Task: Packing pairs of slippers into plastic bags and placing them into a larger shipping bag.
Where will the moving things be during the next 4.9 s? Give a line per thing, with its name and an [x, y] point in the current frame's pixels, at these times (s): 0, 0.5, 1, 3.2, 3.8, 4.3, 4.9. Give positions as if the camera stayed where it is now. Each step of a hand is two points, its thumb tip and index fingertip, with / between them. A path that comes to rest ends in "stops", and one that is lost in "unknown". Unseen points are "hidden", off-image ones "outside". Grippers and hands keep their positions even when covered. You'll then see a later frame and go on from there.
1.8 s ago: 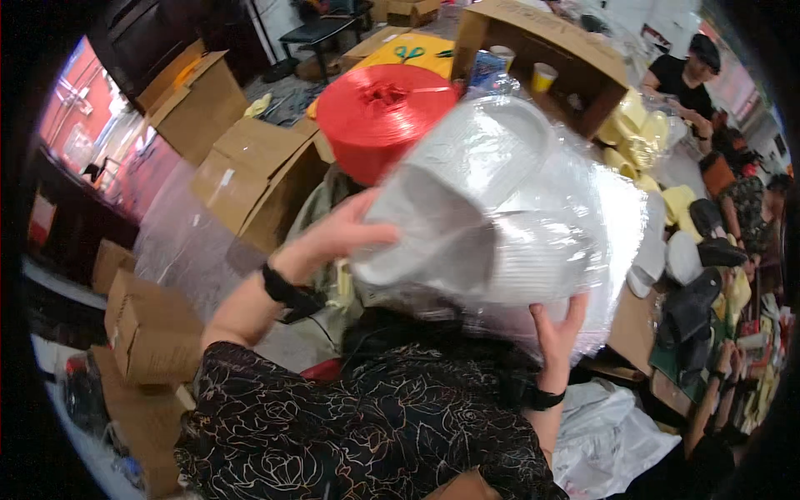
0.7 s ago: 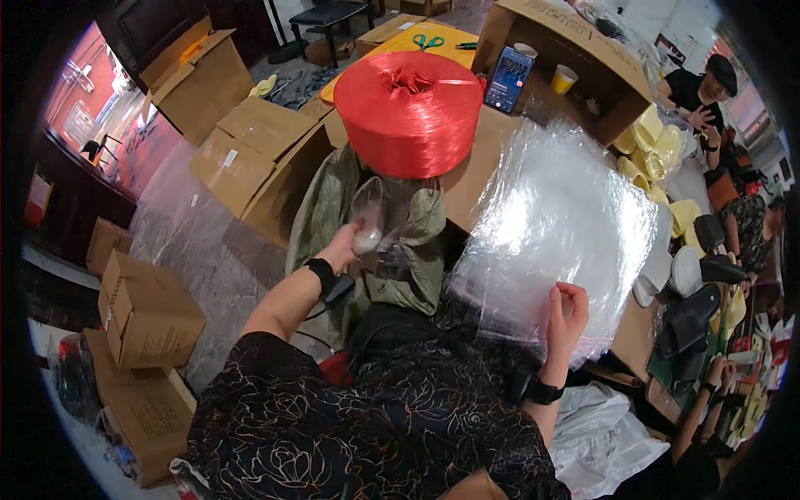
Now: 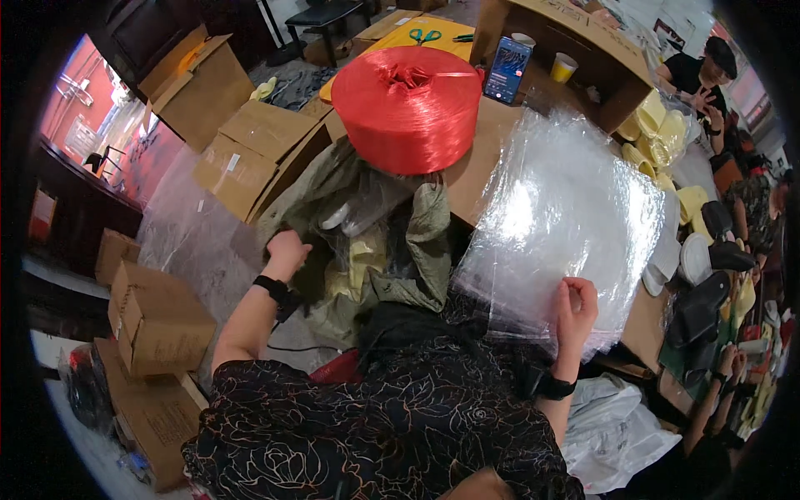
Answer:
green woven sack: [360, 250] [356, 232] [362, 242] [376, 268] [380, 270] [377, 280] [350, 267]
bagged pair of yellow slippers: [359, 265] [359, 265] [359, 265] [345, 262] [347, 240] [342, 247] [342, 247]
bagged pair of black slippers: hidden hidden [350, 244] [291, 253] [322, 233] stops
left hand: [311, 245]/[294, 247] [412, 231]/[414, 205] [338, 253]/[330, 219] [313, 251]/[308, 253] [393, 277]/[390, 269] [294, 235]/[290, 230] [261, 223]/[259, 222]
right hand: [564, 285]/[567, 284] [560, 287]/[564, 286] [562, 288]/[565, 287] [506, 348]/[496, 340] [488, 333]/[481, 326] [476, 334]/[463, 327] [474, 334]/[465, 327]

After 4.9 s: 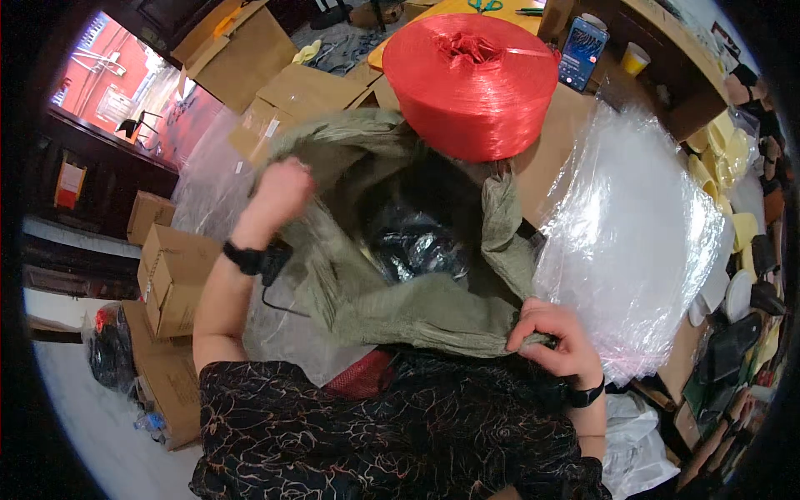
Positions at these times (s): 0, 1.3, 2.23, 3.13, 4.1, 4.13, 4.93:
green woven sack: [394, 244] [397, 243] [389, 247] [415, 240] [429, 243] [429, 243] [483, 263]
left hand: [299, 197]/[297, 195] [484, 236]/[496, 236] [434, 176]/[437, 162] [423, 251]/[425, 232] [540, 258]/[567, 223] [542, 254]/[571, 221] [594, 273]/[590, 229]
right hand: [523, 353]/[515, 344] [494, 229]/[484, 237] [492, 252]/[481, 245] [518, 249]/[506, 247] [555, 252]/[580, 220] [558, 253]/[586, 221] [652, 328]/[679, 314]

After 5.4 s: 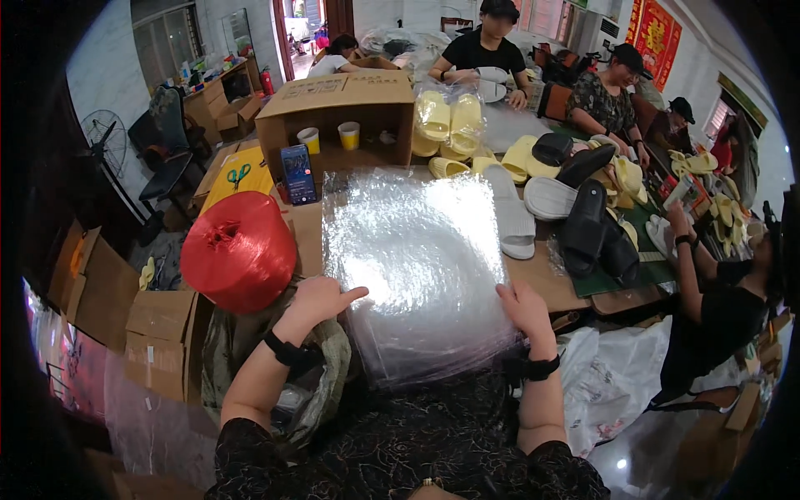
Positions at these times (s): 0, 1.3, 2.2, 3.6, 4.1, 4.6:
stack of clear plastic bags: [419, 275] [416, 258] [416, 258] [415, 259] [414, 256] [431, 248]
light grey slipper: [512, 219] [535, 180] [352, 251] [360, 249] stops
light grey slipper: [501, 191] [548, 177] [441, 230] [426, 243] stops
left hand: [362, 294]/[334, 305] [405, 301]/[397, 264] [409, 312]/[408, 274] [361, 269]/[353, 243] [362, 271]/[339, 246] [379, 264]/[365, 236]
right hand: [497, 292]/[509, 286] [551, 207]/[548, 212] [465, 190]/[462, 171] [485, 243]/[503, 247] [472, 249]/[477, 242] [497, 241]/[503, 222]

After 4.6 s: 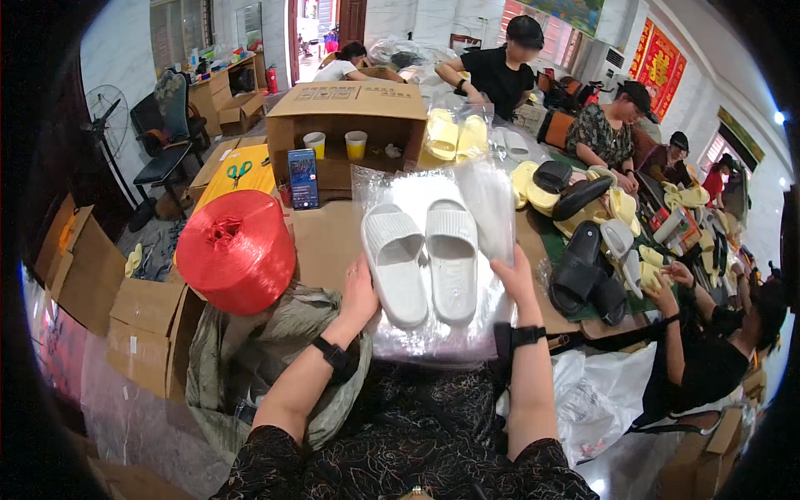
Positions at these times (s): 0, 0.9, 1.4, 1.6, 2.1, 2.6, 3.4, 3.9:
light grey slipper: [395, 262] [414, 266] [515, 304] [519, 323] [435, 286] [427, 291] [534, 312] [519, 351]
light grey slipper: [451, 260] [453, 246] [546, 288] [554, 308] [485, 258] [473, 275] [564, 305] [563, 321]
left hand: [378, 277]/[366, 248] [396, 297]/[378, 259] [402, 281]/[395, 250] [425, 339]/[432, 303] [417, 347]/[423, 315] [417, 340]/[420, 311] [421, 313]/[428, 299] [420, 282]/[428, 279]
right hand: [494, 263]/[500, 244] [430, 253]/[442, 254] [539, 302]/[540, 304] [542, 324]/[540, 324] [451, 286]/[464, 284] [442, 283]/[453, 284] [547, 309]/[543, 318] [541, 347]/[545, 339]

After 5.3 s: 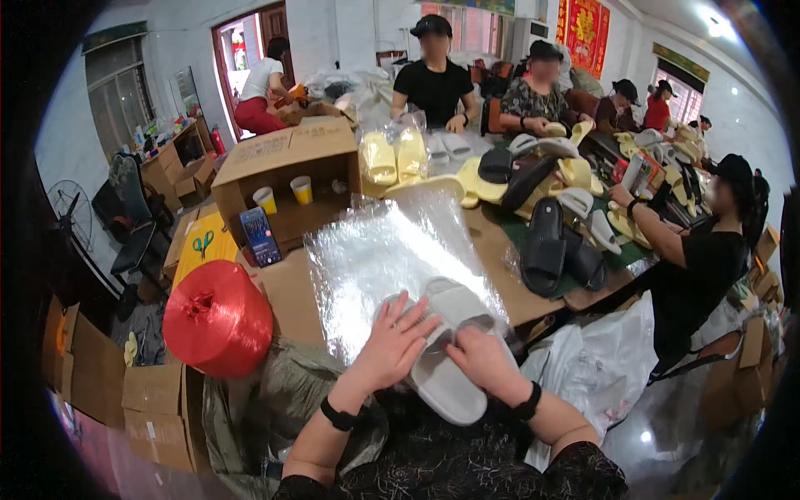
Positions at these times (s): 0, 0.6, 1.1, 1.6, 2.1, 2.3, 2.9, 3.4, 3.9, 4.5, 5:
light grey slipper: [431, 365] [379, 282] stops
light grey slipper: [465, 319] [427, 272] stops
left hand: [421, 342]/[436, 316] [385, 337]/[385, 302] [372, 321]/[364, 291] [362, 322]/[357, 295] [361, 319]/[357, 293] [367, 323]/[360, 296] [363, 323]/[359, 296] [366, 320]/[362, 294] [379, 326]/[368, 299] stops
right hand: [450, 349]/[459, 345] [394, 319]/[406, 287] [438, 288]/[438, 279] [441, 294]/[440, 289] [442, 290]/[440, 285] [496, 277]/[488, 271] [469, 349]/[468, 332] [441, 336]/[437, 326] [470, 373]/[464, 367] [502, 394]/[512, 398] [480, 308]/[491, 295]

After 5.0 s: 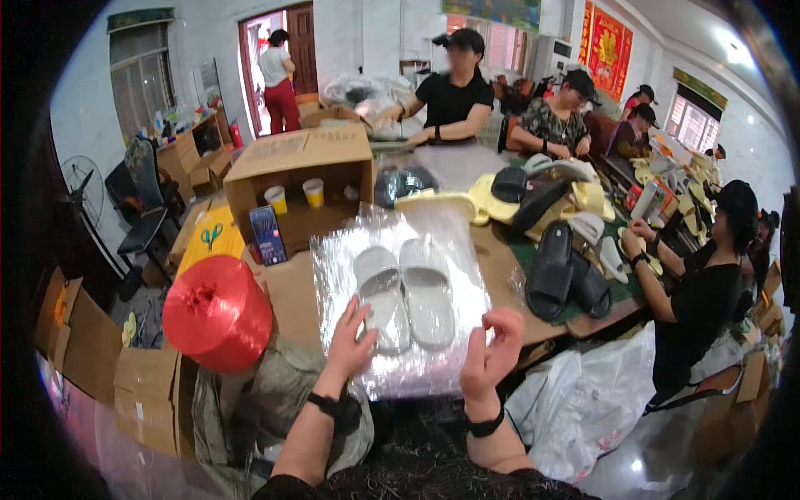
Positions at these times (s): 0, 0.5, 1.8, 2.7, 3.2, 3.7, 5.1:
right hand: [474, 333]/[486, 321] [428, 324]/[433, 317] [431, 326]/[435, 323] [429, 326]/[432, 322] [431, 325]/[433, 324] [432, 325]/[434, 323] [412, 350]/[421, 326]

